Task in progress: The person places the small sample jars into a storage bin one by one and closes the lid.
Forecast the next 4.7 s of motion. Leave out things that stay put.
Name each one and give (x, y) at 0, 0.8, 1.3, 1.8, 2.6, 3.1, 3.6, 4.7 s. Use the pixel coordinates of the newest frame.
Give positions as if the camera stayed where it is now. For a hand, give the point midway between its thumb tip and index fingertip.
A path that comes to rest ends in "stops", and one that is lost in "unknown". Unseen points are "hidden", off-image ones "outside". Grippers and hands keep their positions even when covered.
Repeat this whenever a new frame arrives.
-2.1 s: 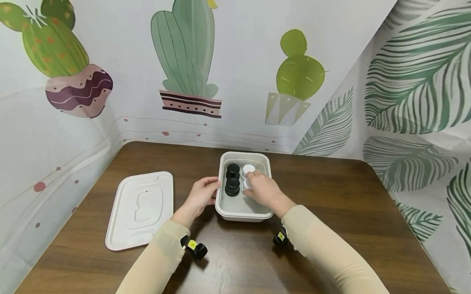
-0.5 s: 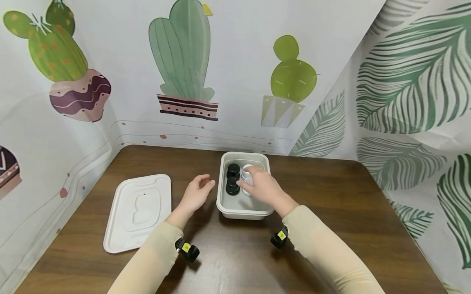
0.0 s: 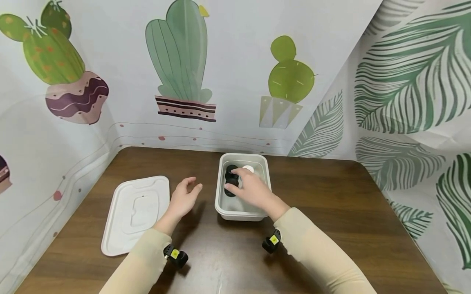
white plastic bin lid: (138, 213) (138, 213) (138, 213) (138, 213) (138, 213) (141, 213) (140, 214) (142, 204)
left hand: (198, 182) (184, 185) (169, 190) (148, 194) (134, 199) (122, 203) (115, 208) (107, 197)
right hand: (229, 178) (216, 184) (204, 193) (187, 208) (171, 219) (166, 222) (163, 225) (167, 223)

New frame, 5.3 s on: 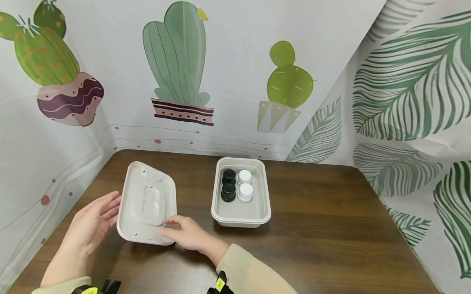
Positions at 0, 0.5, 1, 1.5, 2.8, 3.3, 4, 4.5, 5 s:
white plastic bin lid: (147, 204) (157, 200) (165, 197) (175, 194) (191, 181) (193, 181) (202, 185) (208, 187) (216, 185)
left hand: (114, 196) (133, 195) (152, 195) (169, 194) (172, 200) (172, 199) (176, 197) (182, 195) (190, 193)
right hand: (161, 228) (159, 225) (162, 215) (172, 212) (211, 189) (219, 184) (229, 182) (234, 185) (242, 184)

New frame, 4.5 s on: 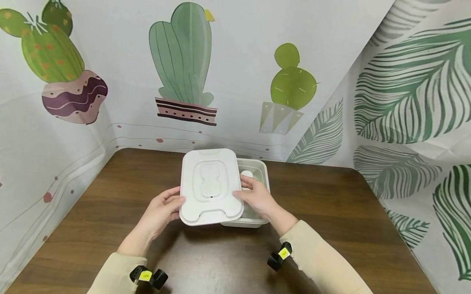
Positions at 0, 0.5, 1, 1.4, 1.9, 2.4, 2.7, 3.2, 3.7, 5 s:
white plastic bin lid: (211, 186) (219, 185) (226, 184) (230, 184) (236, 183) (242, 182) (244, 183) stops
left hand: (185, 195) (193, 192) (201, 191) (205, 190) (211, 188) (218, 187) stops
right hand: (236, 185) (244, 184) (253, 181) (257, 182) (262, 182) (268, 182) (269, 184) (267, 187) stops

